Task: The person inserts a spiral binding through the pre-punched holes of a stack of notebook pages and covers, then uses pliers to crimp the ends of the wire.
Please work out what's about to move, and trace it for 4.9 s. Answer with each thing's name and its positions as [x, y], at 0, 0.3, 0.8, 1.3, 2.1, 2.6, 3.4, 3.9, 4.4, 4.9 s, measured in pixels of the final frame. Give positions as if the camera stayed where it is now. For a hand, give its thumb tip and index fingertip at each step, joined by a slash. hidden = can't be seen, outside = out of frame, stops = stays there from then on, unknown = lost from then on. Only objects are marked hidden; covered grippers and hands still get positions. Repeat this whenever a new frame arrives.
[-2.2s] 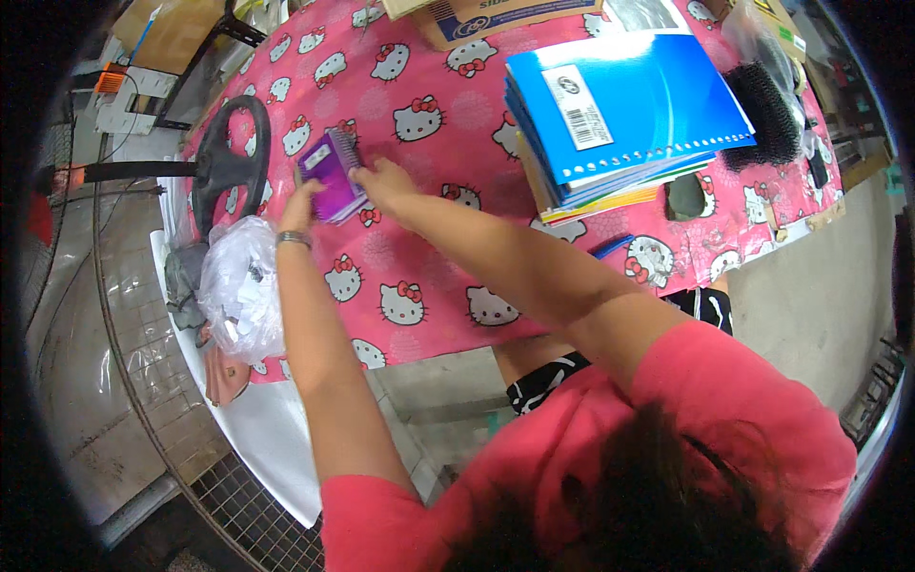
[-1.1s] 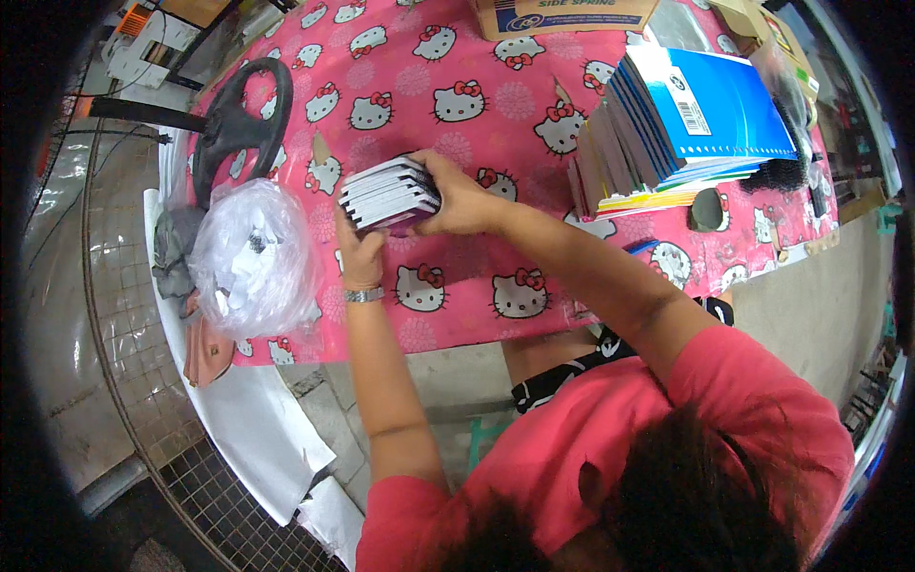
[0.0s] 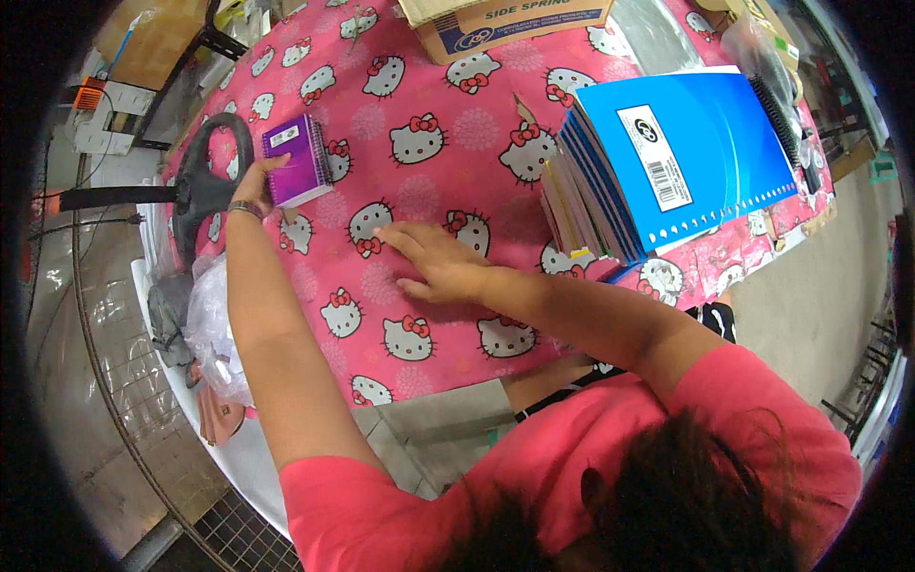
stack of purple spiral notebooks: [296, 160] [296, 164] [318, 129] [308, 167] stops
stack of blue unbound notebooks: [679, 157] [679, 157] [679, 157] [679, 157] [679, 157] [703, 146] [853, 389] [582, 339] [598, 302] [624, 304]
blue-handled pliers: [618, 273] [618, 273] [618, 273] [629, 286] [796, 339] stops
left hand: [287, 153]/[292, 157] [287, 155]/[291, 157] [289, 167]/[279, 153] [735, 214]/[760, 161] [463, 61]/[451, 66] [582, 133]/[578, 132] [618, 485]/[665, 396] [571, 341]/[549, 301] [575, 283]/[567, 238] [616, 326]/[616, 297]
right hand: [405, 282]/[380, 231] [407, 284]/[382, 232] [421, 283]/[404, 250] [626, 298]/[612, 275] [735, 134]/[698, 132] [736, 79]/[673, 86] [777, 375]/[859, 314] [692, 228]/[690, 198] [724, 102]/[742, 77] [737, 130]/[757, 93]

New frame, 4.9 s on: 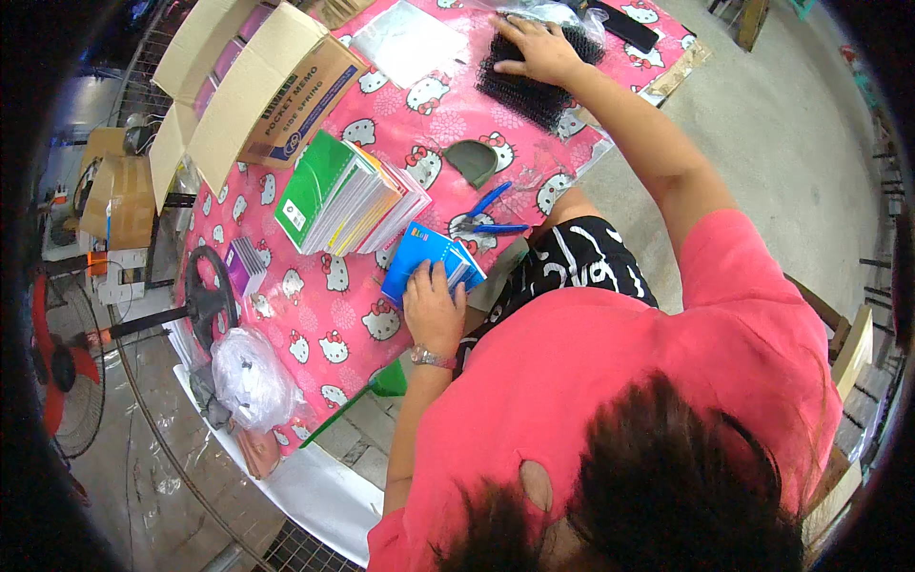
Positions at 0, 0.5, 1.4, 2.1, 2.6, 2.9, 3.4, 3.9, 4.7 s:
stack of blue unbound notebooks: [433, 266] [436, 270] [448, 281] stops
dark green rubber pad: [470, 162] [470, 162] [470, 162] [470, 162] [470, 162] [470, 162] [432, 252] [423, 271] [399, 277]
left hand: [457, 285]/[439, 263] [442, 292]/[434, 271] [427, 270]/[414, 259] [429, 278]/[415, 266] [432, 283]/[420, 271] [431, 286]/[418, 275] [429, 284]/[411, 274] [430, 286]/[406, 275] [401, 293]/[384, 284]
right hand: [506, 62]/[494, 20] [530, 49]/[521, 36] [469, 281]/[441, 232] [451, 255]/[426, 257] [446, 278]/[423, 258] [444, 257]/[423, 243] [451, 250]/[428, 248] [441, 263]/[424, 267] [414, 272]/[399, 273]

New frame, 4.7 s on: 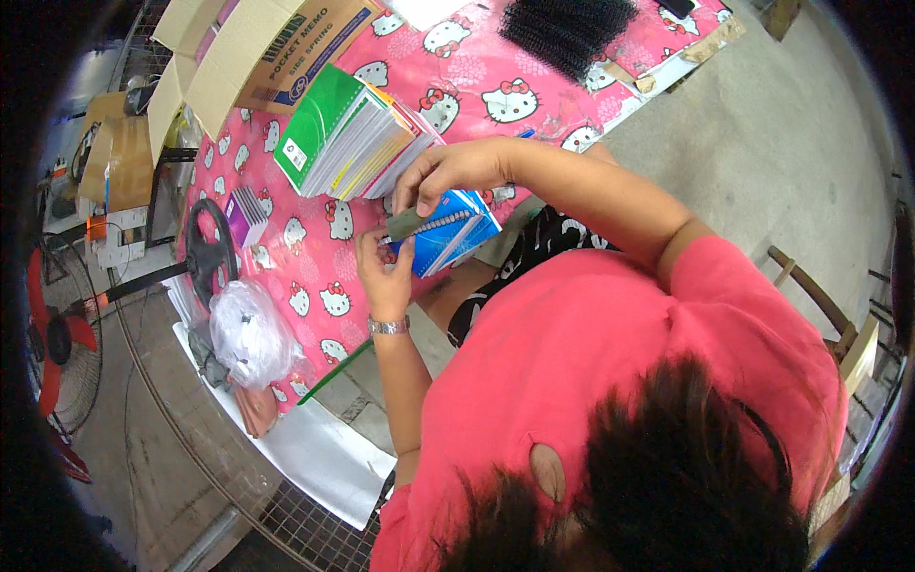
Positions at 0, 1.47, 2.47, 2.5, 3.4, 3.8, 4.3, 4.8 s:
single blue pocket notebook: [440, 216] [423, 207] [337, 294] [338, 291] stops
blue-handled pliers: [526, 134] [422, 260] [526, 118] [530, 119] [548, 124] stops
dark green rubber pad: [406, 223] [468, 159] stops
large clear plastic bag: hidden hidden hidden hidden outside outside [583, 135] [727, 119]
black spiral binding coil: [432, 223] [400, 212] [346, 279] [346, 277] hidden hidden hidden hidden
left hand: [407, 242]/[390, 233] [394, 245]/[387, 236] [343, 316]/[342, 314] [344, 315]/[342, 314] [351, 276]/[345, 263] [388, 217]/[363, 204] [402, 169]/[386, 179] [659, 79]/[648, 65]
right hand: [423, 218]/[406, 220] [457, 277]/[421, 238] [534, 135]/[532, 104] [534, 122]/[533, 93] outside [402, 80]/[382, 78] [682, 94]/[671, 52] [793, 132]/[791, 130]

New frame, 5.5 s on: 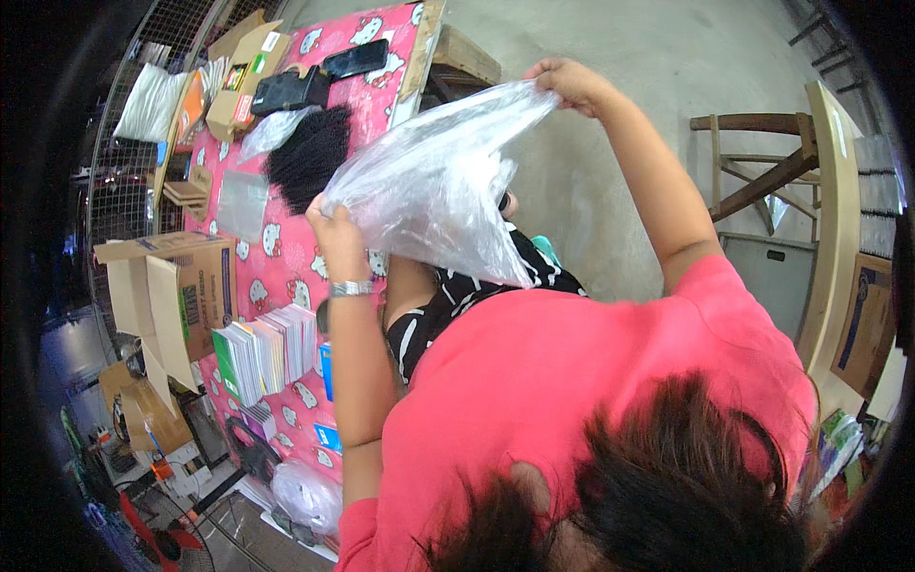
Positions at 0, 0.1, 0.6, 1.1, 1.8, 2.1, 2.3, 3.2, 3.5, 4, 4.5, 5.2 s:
large clear plastic bag: [436, 179] [434, 188] [451, 194] [445, 227] [422, 242] [427, 226] [419, 226] [430, 224] [467, 189] [494, 136] [439, 123] [519, 176]
left hand: [335, 206]/[320, 194] [357, 216]/[325, 202] [426, 270]/[433, 263] [401, 283]/[390, 288] [412, 228]/[415, 245] [397, 210]/[412, 222] [385, 211]/[400, 219] [337, 223]/[344, 212] [402, 220]/[384, 189] [377, 147]/[381, 137] [411, 165]/[403, 156] [485, 203]/[480, 179]
right hand: [536, 86]/[525, 80] [524, 99]/[513, 94] [544, 97]/[533, 90] [503, 122]/[511, 92] [430, 278]/[434, 249] [429, 248]/[441, 227] [436, 256]/[447, 243] [514, 187]/[487, 172] [548, 100]/[527, 89] [617, 59]/[605, 64] [542, 64]/[491, 91] [552, 119]/[530, 143]

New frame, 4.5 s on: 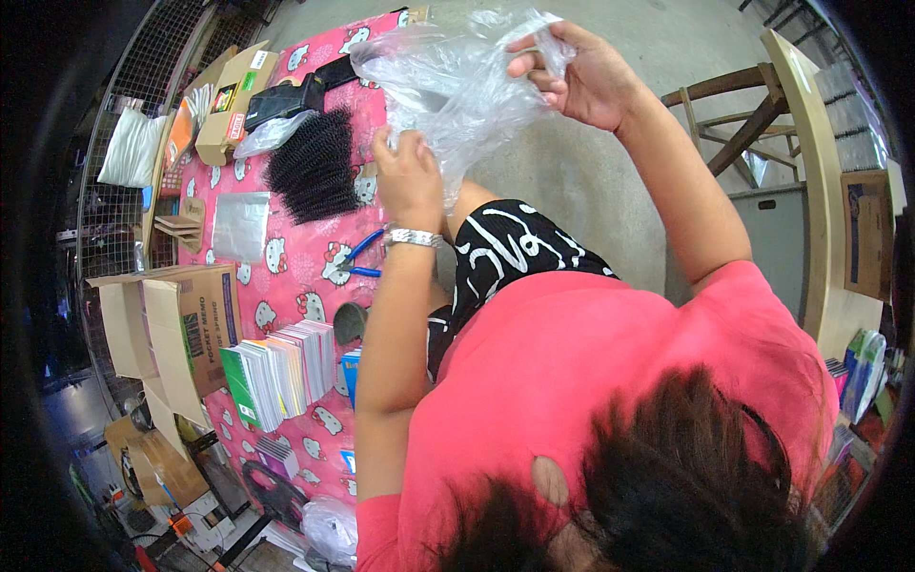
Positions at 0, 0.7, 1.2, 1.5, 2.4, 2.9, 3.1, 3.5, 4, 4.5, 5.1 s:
large clear plastic bag: [457, 93] [537, 139] [503, 146] [485, 152] [476, 171] [440, 226] [447, 205] [463, 142] [512, 92] [484, 83] [430, 34]
left hand: [428, 142]/[419, 135] [504, 175]/[494, 154] [429, 180]/[440, 183] [460, 177]/[472, 170] [431, 178]/[456, 171] [341, 206]/[365, 210] [339, 172]/[358, 180] [305, 146]/[333, 131] [443, 167]/[445, 161] [426, 180]/[441, 171] [487, 56]/outside
right hand: [550, 31]/[508, 56] [565, 76]/[546, 102] [586, 57]/[573, 67] [530, 56]/[514, 62] [506, 120]/[496, 66] [522, 154]/[519, 160] [564, 115]/[578, 114] [635, 10]/[632, 25] [586, 138]/[585, 142] [582, 123]/[578, 126] [625, 9]/outside

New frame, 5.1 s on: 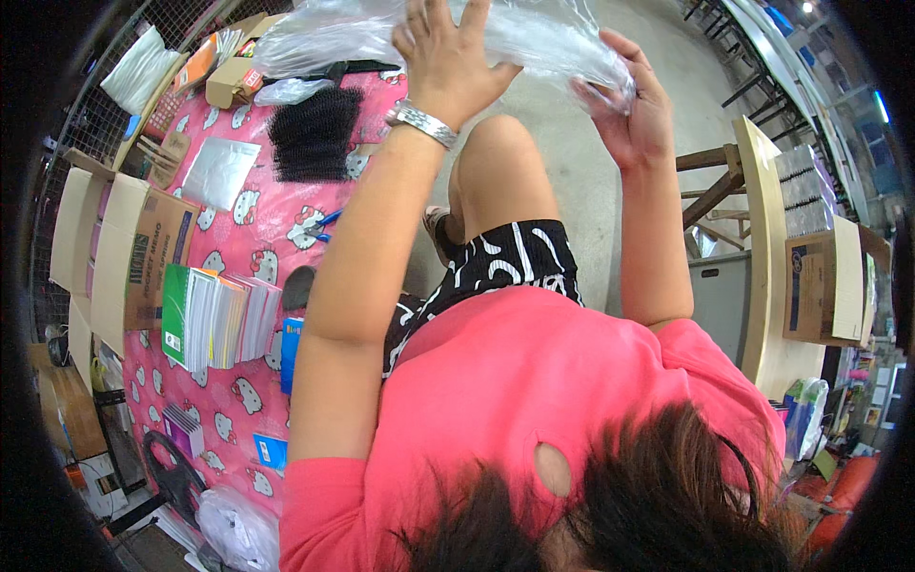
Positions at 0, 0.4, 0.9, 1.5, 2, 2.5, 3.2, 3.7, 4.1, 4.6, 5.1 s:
large clear plastic bag: [479, 36] [481, 59] [462, 86] [366, 104] [402, 125] [412, 116] [414, 160] [458, 115] [447, 125] [486, 92] [479, 145]
left hand: [513, 67]/outside [458, 54]/[456, 15] [499, 105]/[476, 100] [468, 114]/[467, 108] [384, 91]/[384, 92] [342, 51]/[362, 52] [371, 77]/[360, 82] [432, 133]/[421, 140] [436, 155]/[428, 150] [475, 140]/[467, 138] [458, 227]/[449, 227]
right hand: [624, 56]/[599, 33] [626, 87]/[601, 76] [537, 93]/[544, 76] [497, 107]/[503, 108] [507, 57]/[506, 67] [453, 59]/[443, 49] [470, 38]/[463, 59] [525, 77]/[523, 97] [521, 105]/[514, 117] [549, 132]/[557, 127] [522, 217]/[516, 197]

